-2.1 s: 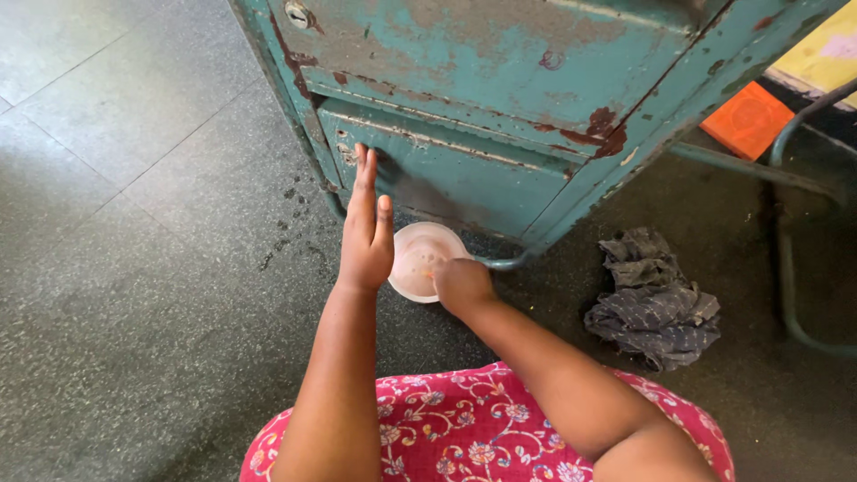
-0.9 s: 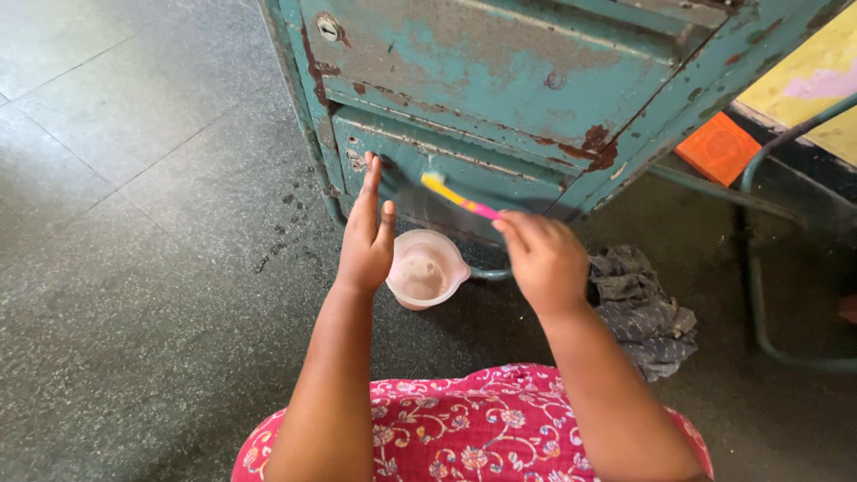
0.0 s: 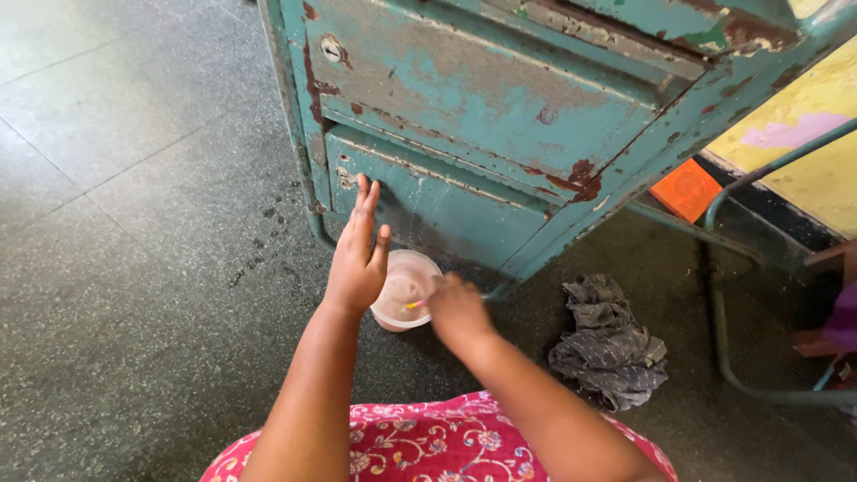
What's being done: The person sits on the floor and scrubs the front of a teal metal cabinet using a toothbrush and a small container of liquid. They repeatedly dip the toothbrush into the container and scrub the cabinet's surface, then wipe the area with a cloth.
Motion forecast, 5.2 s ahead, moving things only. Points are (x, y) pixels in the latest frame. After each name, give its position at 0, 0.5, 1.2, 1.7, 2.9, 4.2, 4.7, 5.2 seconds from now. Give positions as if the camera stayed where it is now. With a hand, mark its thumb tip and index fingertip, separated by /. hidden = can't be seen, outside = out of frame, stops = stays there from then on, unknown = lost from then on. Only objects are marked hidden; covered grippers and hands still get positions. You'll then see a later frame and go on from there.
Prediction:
yellow and pink toothbrush: (419, 304) (509, 226) (471, 227) (488, 261) (429, 324) (515, 256) (524, 294) (586, 256)
translucent pink plastic jug: (403, 289) (403, 289) (403, 289) (403, 289) (423, 298) (443, 306) stops
left hand: (386, 225)/(374, 182) (391, 228)/(381, 187) (392, 239)/(387, 190) (393, 242)/(384, 189) (386, 284)/(388, 276) (416, 260)/(424, 215) (417, 264)/(427, 213) (414, 267)/(424, 218)
right hand: (436, 302)/(440, 298) (534, 258)/(532, 253) (491, 264)/(500, 265) (515, 279)/(522, 285) (443, 319)/(440, 315) (536, 284)/(547, 299) (557, 296)/(566, 305) (601, 281)/(596, 291)

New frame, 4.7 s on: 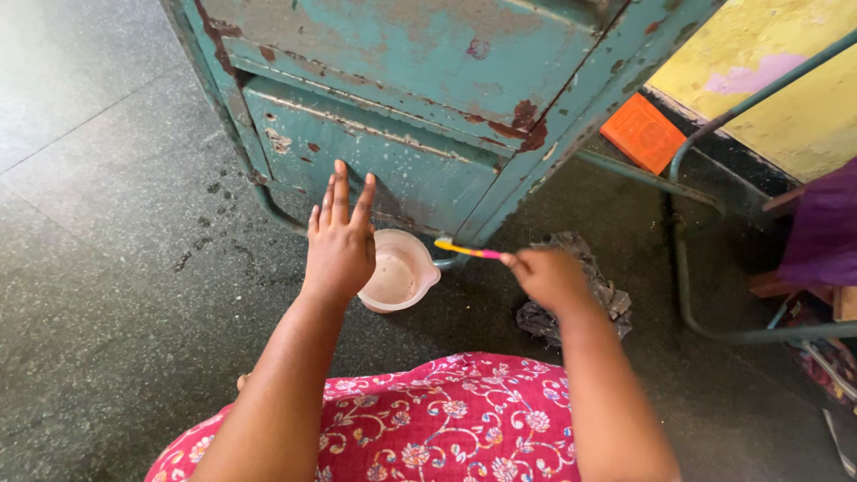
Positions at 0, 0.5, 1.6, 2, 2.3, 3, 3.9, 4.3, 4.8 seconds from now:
yellow and pink toothbrush: (479, 253) (538, 209) (439, 273) (520, 244) (508, 245) (518, 213) outside outside outside
translucent pink plastic jug: (395, 270) (395, 270) (418, 281) (436, 286) (427, 288) stops
left hand: (363, 231)/(368, 176) (362, 234)/(366, 182) (385, 266)/(375, 269) (403, 259)/(391, 255) (428, 237)/(426, 214) (487, 234)/(486, 189) outside outside outside
right hand: (511, 252)/(521, 260) (553, 233)/(550, 244) (472, 274)/(461, 269) (551, 240)/(555, 238) (537, 244)/(543, 245) (543, 210)/(547, 215) (538, 227)/(538, 205) (545, 205)/(568, 170) outside

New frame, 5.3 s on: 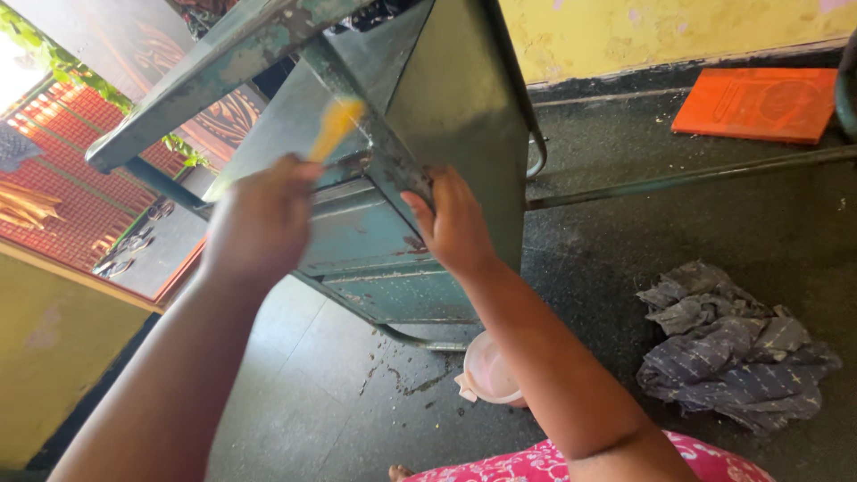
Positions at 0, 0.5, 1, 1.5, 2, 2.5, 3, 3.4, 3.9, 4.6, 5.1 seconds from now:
yellow and pink toothbrush: (319, 151) (346, 133) (403, 196) (457, 263) (437, 267) (469, 315) (498, 355) (486, 385) (486, 384) (492, 380) (496, 378)
grey patterned cloth: (732, 351) (732, 351) (732, 351) (732, 351) (732, 351) (732, 351) (732, 351) (674, 334) (550, 238) (390, 294) (326, 337)
left hand: (305, 170)/(296, 189) (349, 149)/(345, 159) (404, 210)/(389, 210) (450, 264)/(430, 272) (450, 290)/(445, 293) (469, 337)/(468, 336) (489, 361)/(480, 369) (496, 387)/(491, 366) (522, 398)/(524, 394) (482, 358)/(458, 338) (364, 345)/(356, 330)
right hand: (406, 198)/(423, 170) (438, 230)/(451, 183) (476, 228)/(459, 195) (527, 214)/(496, 172) (574, 202)/(531, 170) (614, 189)/(568, 155) (567, 200)/(559, 185) (663, 356)/(690, 320) (620, 230)/(622, 196) (451, 190)/(470, 165) (418, 241)/(426, 202)

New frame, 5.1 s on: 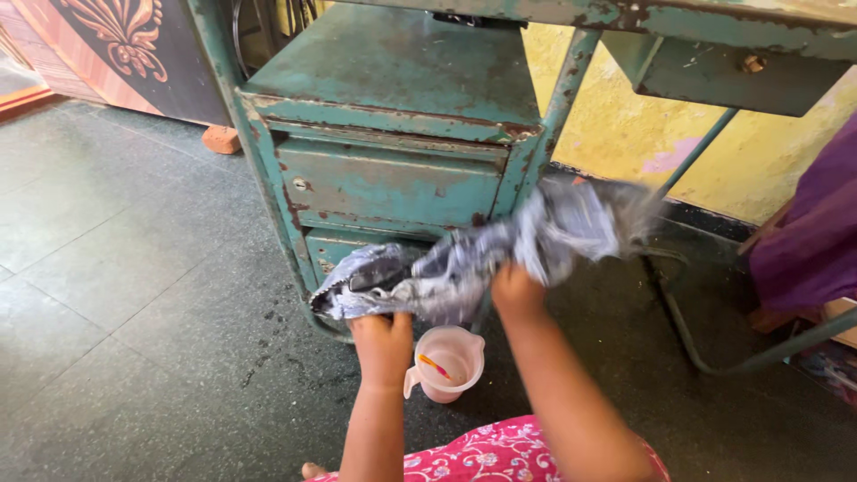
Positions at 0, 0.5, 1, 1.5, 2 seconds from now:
grey patterned cloth: (475, 261) (294, 212) (360, 222) (389, 210) (400, 188)
left hand: (404, 296)/(394, 281) (311, 280)/(284, 265) (333, 292)/(317, 276) (320, 197)/(310, 184) (331, 152)/(327, 142)
right hand: (492, 213)/(523, 182) (320, 194)/(316, 174) (401, 209)/(414, 179) (445, 214)/(460, 182) (449, 207)/(469, 169)

